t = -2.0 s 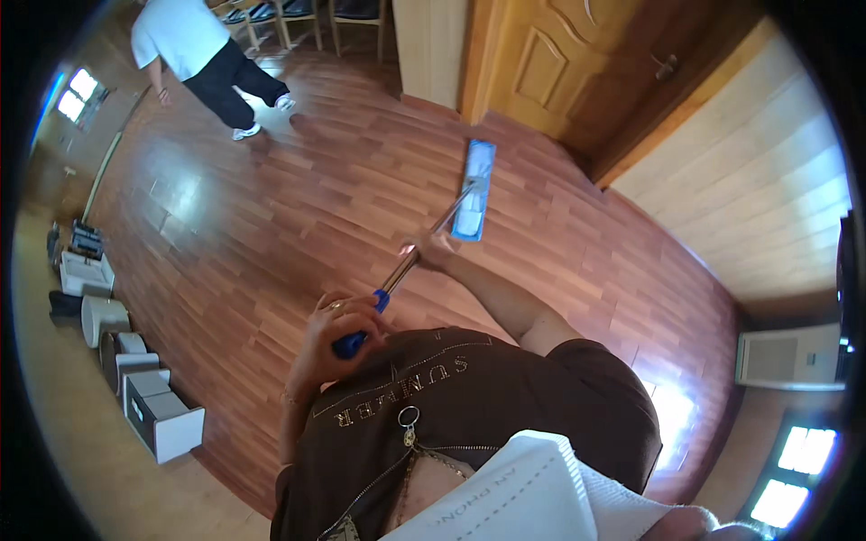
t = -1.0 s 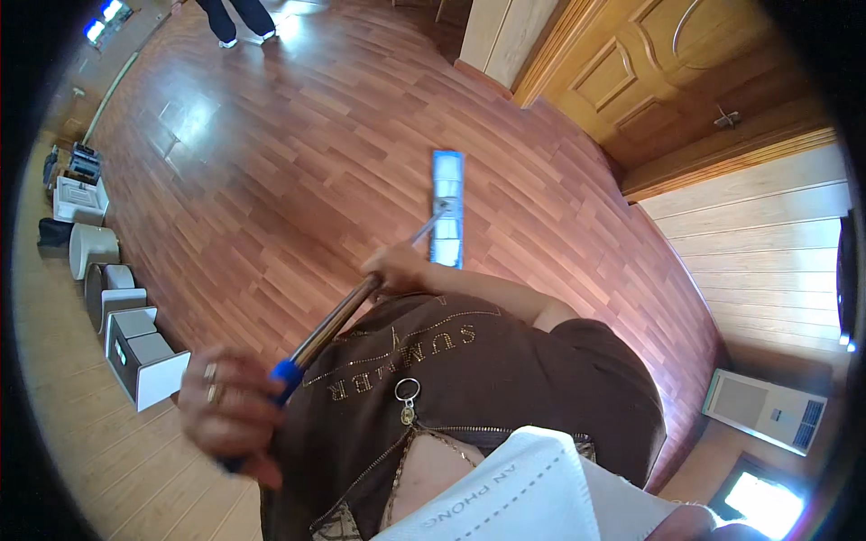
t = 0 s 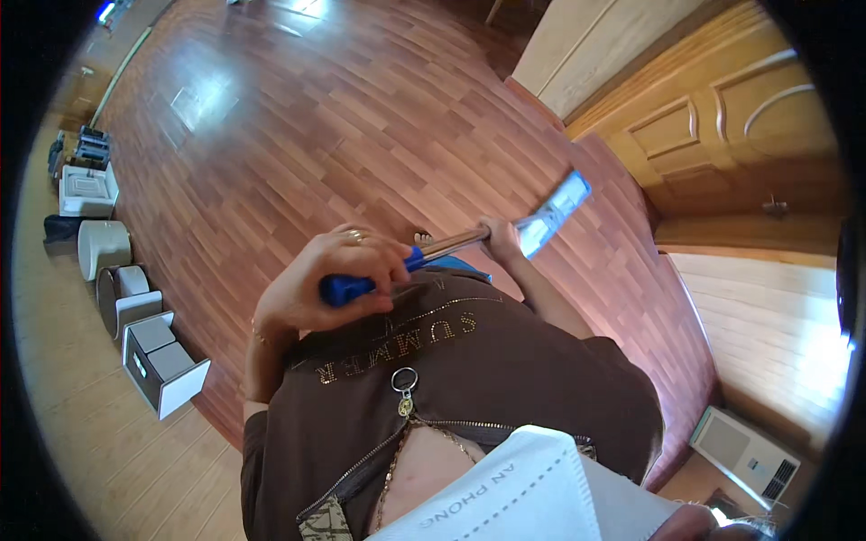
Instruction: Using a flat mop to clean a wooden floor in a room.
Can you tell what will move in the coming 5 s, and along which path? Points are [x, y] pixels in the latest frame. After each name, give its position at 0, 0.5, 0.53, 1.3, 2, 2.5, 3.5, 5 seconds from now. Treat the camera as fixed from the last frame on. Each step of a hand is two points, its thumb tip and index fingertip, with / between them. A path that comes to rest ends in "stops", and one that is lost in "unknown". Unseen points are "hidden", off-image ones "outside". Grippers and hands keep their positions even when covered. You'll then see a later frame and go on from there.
blue flat mop with metal handle: [463, 239] [297, 167] [283, 173] [231, 126] [375, 27] [313, 16] [208, 82] [323, 177]
left hand: [389, 309]/[380, 295] [246, 255]/[226, 242] [235, 260]/[214, 248] [166, 171]/[155, 160] [321, 10]/[324, 2] [290, 4]/outside [144, 107]/[143, 100] [200, 150]/[207, 118]
right hand: [481, 238]/[486, 235] [314, 180]/[324, 172] [304, 185]/[312, 178] [262, 147]/[266, 143] [399, 47]/[401, 50] [320, 40]/[329, 37] [226, 105]/[240, 100] [353, 159]/[371, 139]

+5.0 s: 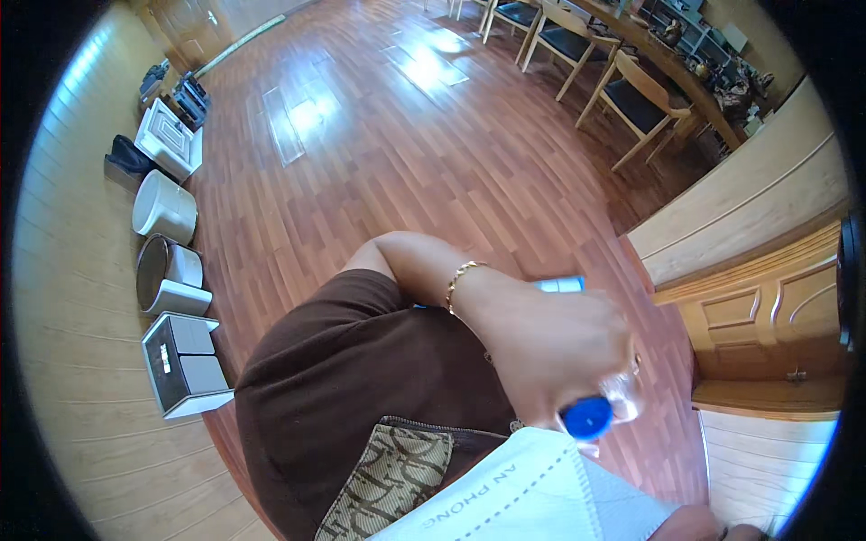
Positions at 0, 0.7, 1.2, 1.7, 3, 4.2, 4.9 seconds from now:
blue flat mop with metal handle: [585, 417] [541, 351] [401, 289] [494, 302] [478, 253] [268, 82] [264, 88]
left hand: [570, 444]/[579, 402] [542, 354]/[535, 345] [431, 288]/[413, 280] [472, 297]/[460, 294] [483, 311]/[486, 314] [307, 163]/[292, 174] [315, 145]/[301, 158]
right hand: [558, 346]/[576, 329] [598, 498]/[593, 472] [348, 397]/[367, 377] [572, 369]/[580, 376] [340, 136]/[453, 210] unknown

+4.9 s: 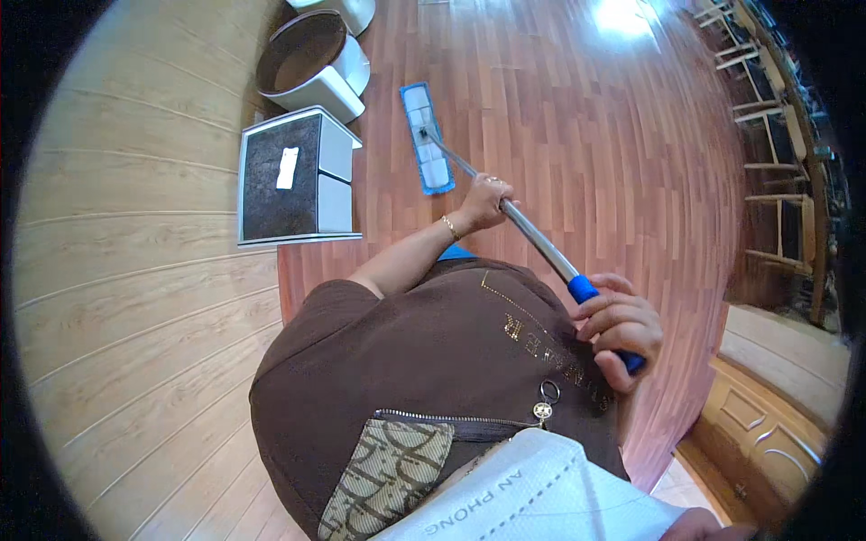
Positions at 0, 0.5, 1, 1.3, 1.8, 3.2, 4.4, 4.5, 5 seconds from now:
blue flat mop with metal handle: [520, 220] [437, 139] [502, 120] [514, 91] [463, 63] [361, 50] [395, 17] [419, 15] [572, 86]
left hand: [517, 206]/[503, 206] [443, 130]/[444, 130] [510, 136]/[504, 133] [523, 116]/[522, 114] [491, 85]/[489, 83] [422, 69]/[423, 67] [293, 40]/[291, 23] [318, 29]/[320, 13] [476, 1]/[496, 6]
right hand: [595, 357]/[601, 348] [445, 214]/[455, 214] [542, 216]/[558, 187] [616, 161]/[610, 141] [473, 102]/[489, 85] [246, 114]/[271, 75] [402, 44]/[410, 47] [422, 43]/[431, 46] [558, 111]/[566, 122]

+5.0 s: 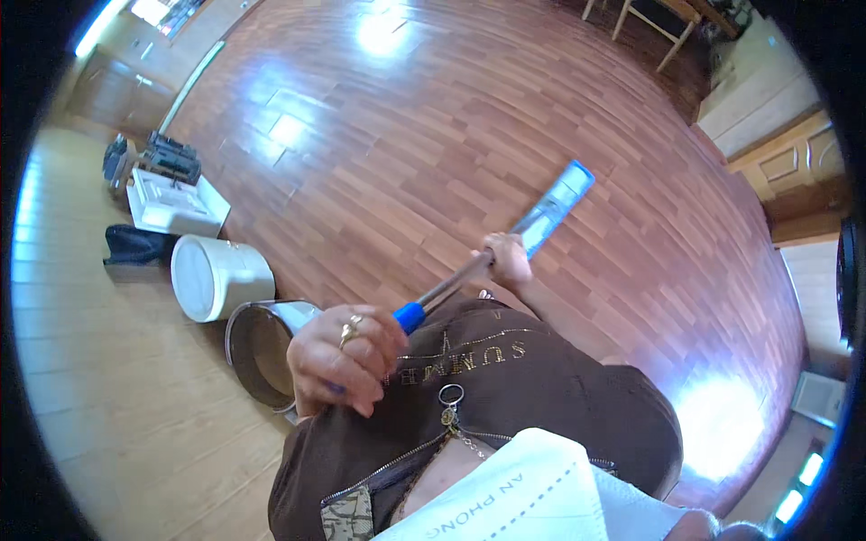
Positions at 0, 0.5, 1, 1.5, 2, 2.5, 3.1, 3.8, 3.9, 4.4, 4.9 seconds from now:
blue flat mop with metal handle: [467, 272] [531, 293] [373, 191] [325, 135] [397, 100] [557, 115] [529, 51] [478, 13] [490, 5] [555, 7] [580, 34]
left hand: [362, 415]/[375, 399] [460, 306]/[470, 304] [229, 195]/[232, 191] [255, 176]/[247, 162] [305, 119]/[305, 99] [494, 83]/[498, 72] outside outside outside outside outside
right hand: [472, 256]/[486, 254] [547, 289]/[555, 294] [422, 217]/[424, 212] [347, 155]/[356, 150] [418, 121]/[432, 123] [560, 141]/[567, 145] [526, 97]/[525, 95] [463, 54]/[461, 53] [478, 45]/[477, 44] [554, 42]/[562, 45] [585, 73]/[590, 73]

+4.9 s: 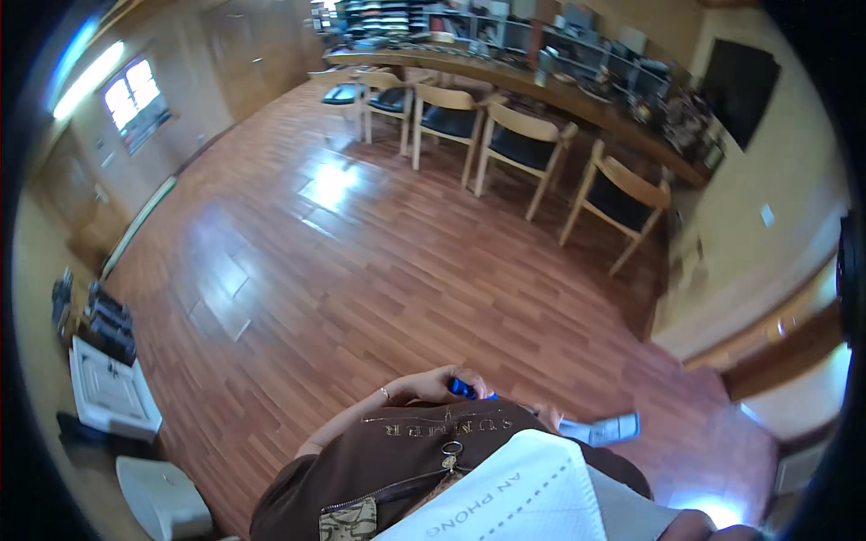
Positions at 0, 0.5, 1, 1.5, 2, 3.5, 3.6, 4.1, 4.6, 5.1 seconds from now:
blue flat mop with metal handle: [530, 411] [493, 304] [422, 276] [355, 208] [316, 212] [309, 142] [311, 133] [317, 135] [298, 130] [279, 129]
left hand: [471, 407]/[479, 399] [462, 285]/[458, 284] [454, 282]/[444, 279] [401, 227]/[399, 218] [352, 200]/[345, 196] [330, 179]/[321, 155] [335, 180]/[331, 156] [334, 162]/[333, 161] [315, 155]/[314, 155] [289, 152]/[288, 154]
right hand: [528, 411]/[534, 409] [496, 324]/[501, 321] [407, 295]/[411, 286] [370, 251]/[362, 238] [347, 240]/[343, 229] [326, 152]/[328, 146] [329, 137]/[331, 133] [310, 96]/[320, 99] [287, 97]/[295, 97] [273, 102]/[278, 100]

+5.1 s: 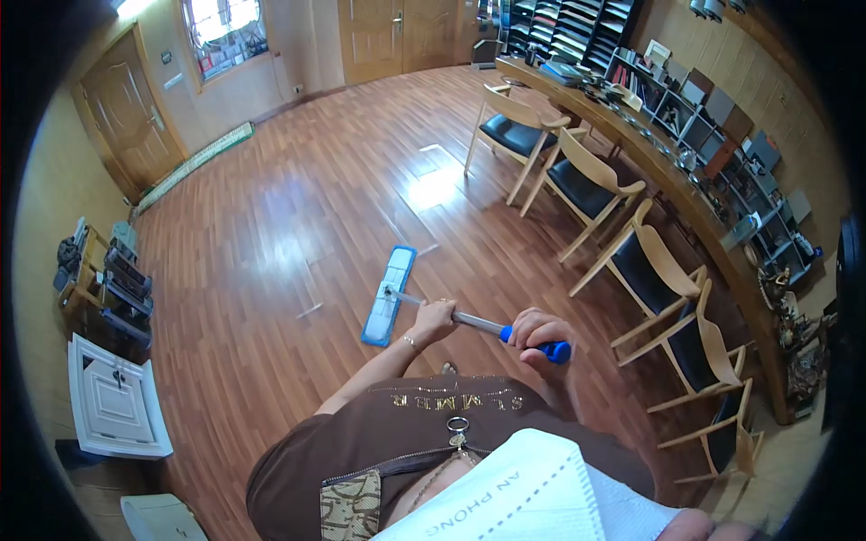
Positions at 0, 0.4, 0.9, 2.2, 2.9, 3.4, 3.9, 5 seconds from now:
blue flat mop with metal handle: [470, 321] [435, 272] [461, 252] [421, 168] [383, 134] [389, 133] [432, 114] [348, 98]
left hand: [455, 318]/[452, 315] [421, 280]/[417, 278] [440, 265]/[438, 264] [420, 194]/[423, 194] [380, 159]/[375, 162] [383, 158]/[379, 159] [433, 143]/[434, 144] [353, 119]/[348, 122]
right hand: [519, 361]/[531, 347] [476, 290]/[485, 281] [519, 255]/[520, 252] [431, 140]/[432, 143] [411, 102]/[409, 104] [417, 103]/[418, 107] [431, 81]/[438, 84] [358, 75]/[358, 72]

